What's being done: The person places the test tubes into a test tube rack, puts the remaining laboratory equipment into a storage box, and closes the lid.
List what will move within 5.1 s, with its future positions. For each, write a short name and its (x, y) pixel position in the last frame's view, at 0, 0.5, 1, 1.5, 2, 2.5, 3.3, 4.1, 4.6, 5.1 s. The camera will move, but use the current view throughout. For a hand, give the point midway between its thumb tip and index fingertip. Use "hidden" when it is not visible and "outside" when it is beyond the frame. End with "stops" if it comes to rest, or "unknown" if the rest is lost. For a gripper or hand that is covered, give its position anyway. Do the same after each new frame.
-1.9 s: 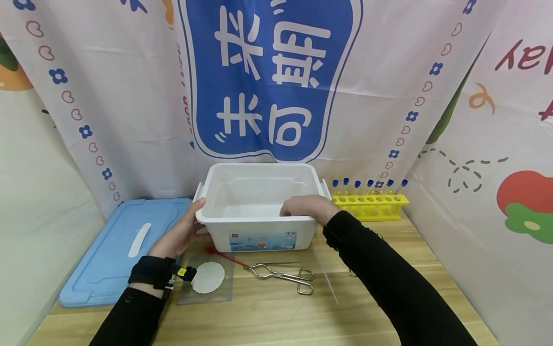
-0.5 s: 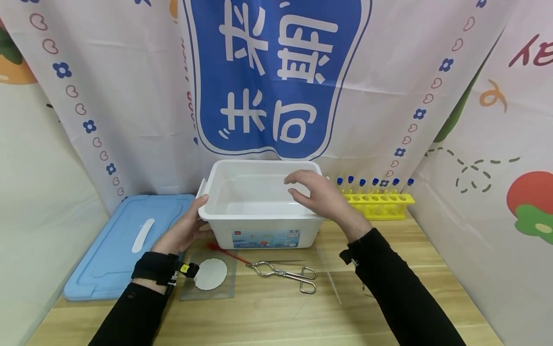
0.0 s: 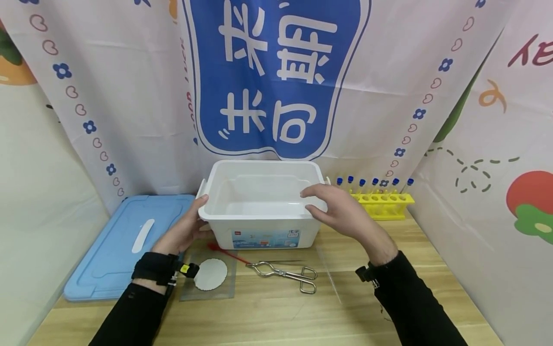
clear plastic dropper: (329, 276) (329, 276) (329, 276) (329, 276) (329, 276) (329, 276) (330, 265) (337, 230) (342, 206) (337, 198)
right hand: (296, 202) (316, 208) (333, 212) (329, 225) (317, 242) (316, 255) (316, 250) (337, 226) (334, 209) (331, 197)

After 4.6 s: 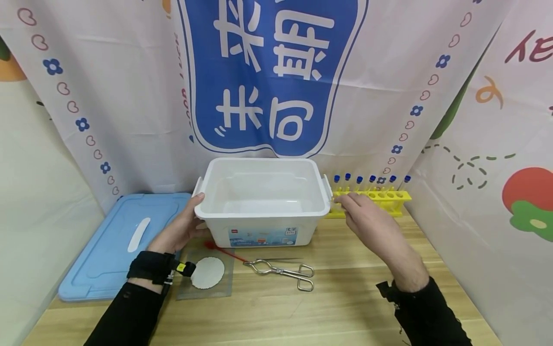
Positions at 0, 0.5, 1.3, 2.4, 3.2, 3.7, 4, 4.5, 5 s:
clear plastic dropper: (340, 204) (334, 196) (302, 172) (271, 190) (270, 205) hidden hidden hidden hidden
right hand: (332, 207) (328, 195) (290, 175) (261, 193) (262, 213) (266, 219) (265, 222) (256, 204) (258, 185)

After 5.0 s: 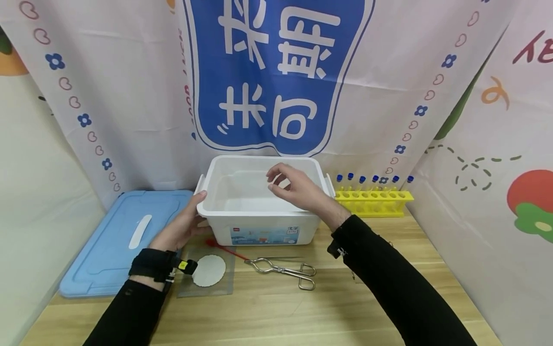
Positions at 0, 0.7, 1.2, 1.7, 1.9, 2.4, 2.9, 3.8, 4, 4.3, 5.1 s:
metal tweezers: (283, 258) (283, 258) (283, 258) (283, 258) (283, 258) (283, 258) (283, 258) (282, 257) (283, 256) (285, 252) (285, 239)
right hand: (260, 183) (271, 200) (274, 222) (270, 242) (270, 246) (269, 255) (272, 262) (280, 257) (282, 253) (286, 249) (287, 237)

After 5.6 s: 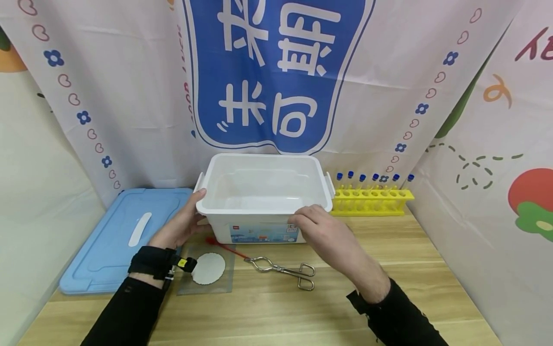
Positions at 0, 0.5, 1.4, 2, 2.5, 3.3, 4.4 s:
metal tweezers: (283, 223) (280, 209) (247, 188) (240, 192) (243, 206) hidden hidden
right hand: (288, 226) (284, 213) (249, 189) (241, 193) (242, 206) (250, 221) (240, 199)

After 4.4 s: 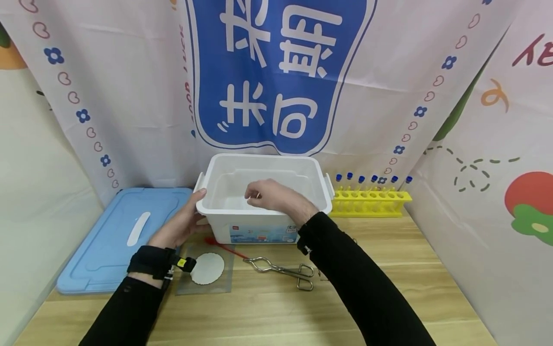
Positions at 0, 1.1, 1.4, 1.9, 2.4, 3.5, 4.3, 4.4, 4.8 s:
left hand: (203, 188) (202, 188) (201, 188) (202, 188) (202, 188) (194, 184) (250, 214) (259, 223) (278, 244)
right hand: (240, 200) (301, 177) (315, 179) (320, 185) stops

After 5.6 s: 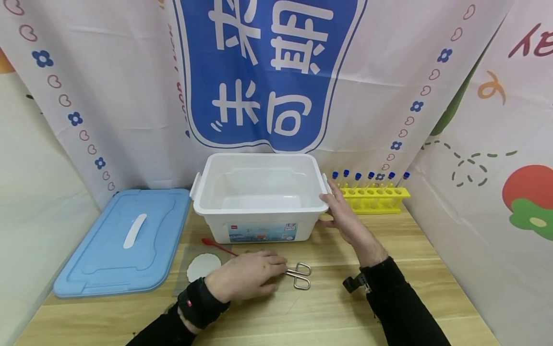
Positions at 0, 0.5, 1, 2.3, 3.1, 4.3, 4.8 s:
metal crucible tongs: (277, 269) (274, 275) (268, 283) (263, 219) (259, 193) hidden hidden
left hand: (274, 277) (272, 282) (263, 283) (257, 224) (252, 196) (237, 211) (223, 212)

